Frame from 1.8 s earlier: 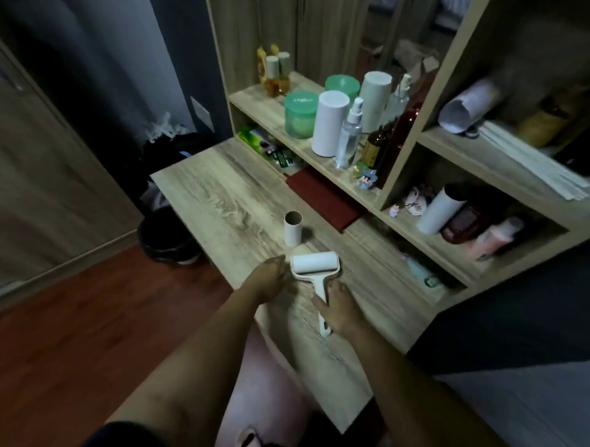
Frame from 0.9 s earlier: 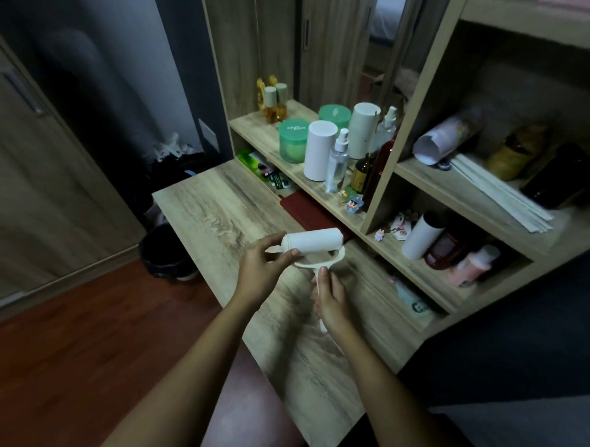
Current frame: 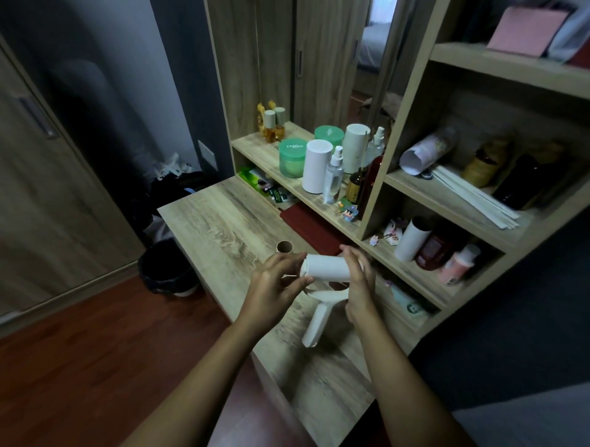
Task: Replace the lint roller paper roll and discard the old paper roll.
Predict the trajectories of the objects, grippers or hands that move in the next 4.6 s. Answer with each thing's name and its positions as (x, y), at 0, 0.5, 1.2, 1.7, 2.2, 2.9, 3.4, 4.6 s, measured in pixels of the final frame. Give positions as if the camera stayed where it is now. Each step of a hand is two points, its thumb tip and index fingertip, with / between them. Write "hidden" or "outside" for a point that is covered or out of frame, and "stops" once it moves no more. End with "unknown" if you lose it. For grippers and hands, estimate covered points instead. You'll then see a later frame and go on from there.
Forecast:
white lint roller handle: (326, 305) (331, 309) (326, 302) (328, 300) (339, 305) (335, 309) (327, 291) (324, 329)
white paper roll: (327, 268) (326, 271) (319, 261) (317, 258) (315, 265) (311, 269) (303, 260) (295, 252)
left hand: (310, 277)/(307, 253) (316, 281)/(300, 268) (310, 266)/(293, 249) (303, 257)/(297, 240) (305, 258)/(310, 267) (296, 263)/(303, 272) (289, 254)/(296, 265) (280, 247)/(286, 258)
right hand: (343, 249)/(340, 246) (340, 253)/(334, 257) (336, 244)/(332, 249) (333, 241)/(332, 249) (335, 242)/(317, 250) (327, 240)/(311, 250) (327, 239)/(310, 240) (338, 283)/(332, 288)

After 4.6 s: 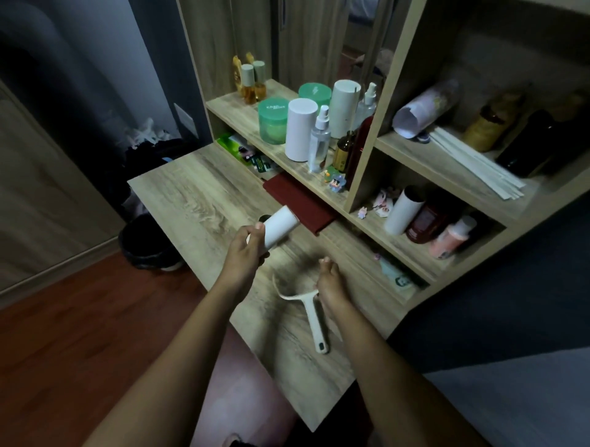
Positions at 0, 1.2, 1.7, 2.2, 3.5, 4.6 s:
white paper roll: (276, 228) (271, 247) (243, 245) (223, 238) (301, 243) (184, 203)
round white end cap: hidden hidden (269, 268) (258, 294) stops
left hand: (259, 223)/(266, 235) (259, 238)/(261, 246) (226, 238)/(228, 247) (202, 233)/(206, 241) (256, 270)/(244, 261) (126, 223)/(116, 215)
right hand: (324, 258)/(318, 263) (288, 236)/(286, 224) (264, 281)/(260, 257) (253, 305)/(253, 288) (308, 242)/(309, 232) (173, 198)/(173, 186)

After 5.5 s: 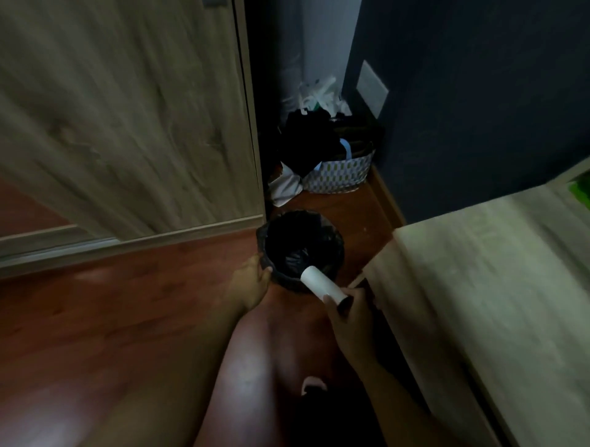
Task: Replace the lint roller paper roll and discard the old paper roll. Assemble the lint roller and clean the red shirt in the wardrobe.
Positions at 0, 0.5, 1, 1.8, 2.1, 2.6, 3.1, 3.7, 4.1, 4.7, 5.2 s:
white paper roll: (324, 287) (310, 267) (296, 257) stops
left hand: (269, 265)/(261, 251) (279, 262)/(267, 254) (276, 262)/(261, 249) (338, 338)/(300, 279) outside unknown
right hand: (324, 291)/(339, 285) (308, 261)/(317, 257) (296, 262)/(311, 251) outside/(428, 370) outside unknown

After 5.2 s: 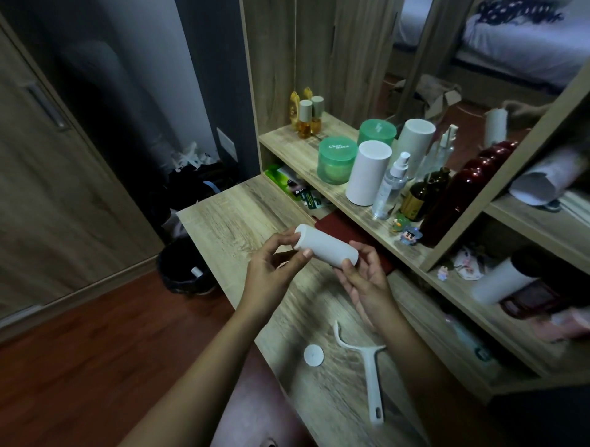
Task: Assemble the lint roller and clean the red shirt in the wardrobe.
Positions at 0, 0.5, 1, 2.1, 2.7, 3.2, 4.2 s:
white paper roll: (326, 246) (297, 251) (294, 250) (296, 260) (319, 260) (325, 266) (328, 276)
round white end cap: (313, 355) (313, 355) (308, 357) (319, 261) (340, 244) (335, 234) (340, 246)
round white end cap: (300, 236) (271, 239) (267, 238) hidden hidden hidden hidden
left hand: (309, 251)/(304, 241) (283, 243)/(275, 246) (275, 242)/(268, 245) (276, 257)/(273, 261) (296, 267)/(298, 271) (314, 278)/(309, 282) (332, 281)/(332, 267)
right hand: (341, 263)/(348, 247) (308, 305)/(312, 283) (304, 354)/(298, 336) (308, 274)/(316, 248) (332, 260)/(339, 232) (330, 260)/(336, 235) (377, 295)/(389, 291)

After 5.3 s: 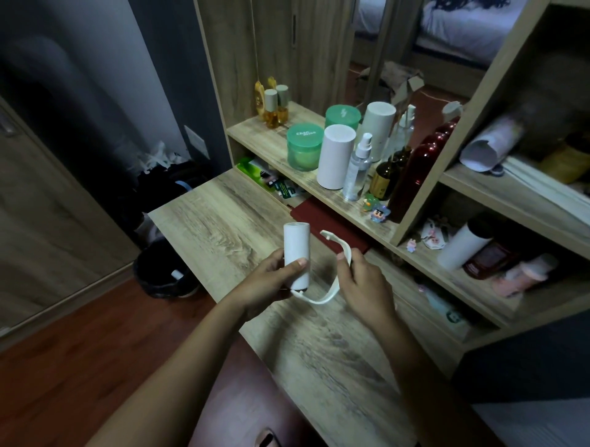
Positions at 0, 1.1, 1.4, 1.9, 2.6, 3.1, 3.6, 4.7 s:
white lint roller handle: (339, 280) (331, 273) (328, 274) (322, 277) (315, 279) (315, 276) (318, 276) (321, 276)
white paper roll: (297, 254) (292, 247) (291, 249) (289, 250) (283, 256) (284, 254) (289, 256) (291, 255)
left hand: (305, 260)/(307, 252) (305, 248)/(279, 213) (299, 251)/(288, 219) (298, 237)/(285, 224) (290, 242)/(279, 231) (291, 241)/(280, 226) (294, 240)/(293, 223) (300, 240)/(298, 221)
right hand: (339, 255)/(343, 267) (329, 246)/(333, 260) (327, 246)/(332, 259) (323, 244)/(330, 258) (316, 246)/(323, 258) stops

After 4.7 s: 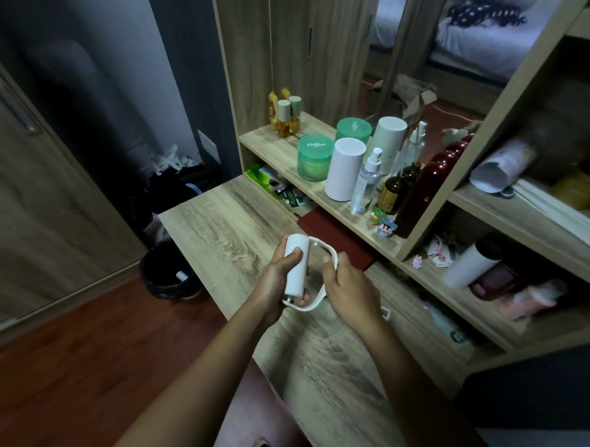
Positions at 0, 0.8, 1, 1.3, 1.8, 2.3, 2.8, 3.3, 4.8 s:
white lint roller handle: (324, 288) (317, 304) (316, 304) (315, 306) (316, 295) (313, 293) (317, 297) (314, 288) (162, 244)
white paper roll: (296, 265) (299, 263) (297, 265) (300, 271) (294, 265) (286, 259) (289, 263) (286, 252) (140, 206)
left hand: (305, 251)/(304, 232) (309, 263)/(302, 233) (309, 267)/(300, 237) (312, 275)/(307, 244) (301, 268)/(292, 228) (299, 264)/(290, 220) (304, 266)/(293, 223) (296, 252)/(280, 239) (53, 193)/(59, 182)
right hand: (325, 257)/(330, 270) (329, 252)/(322, 267) (330, 254)/(319, 267) (325, 259)/(318, 270) (323, 257)/(308, 280) (323, 280)/(319, 307) (327, 285)/(321, 307) (322, 277)/(310, 291) (154, 236)/(155, 264)

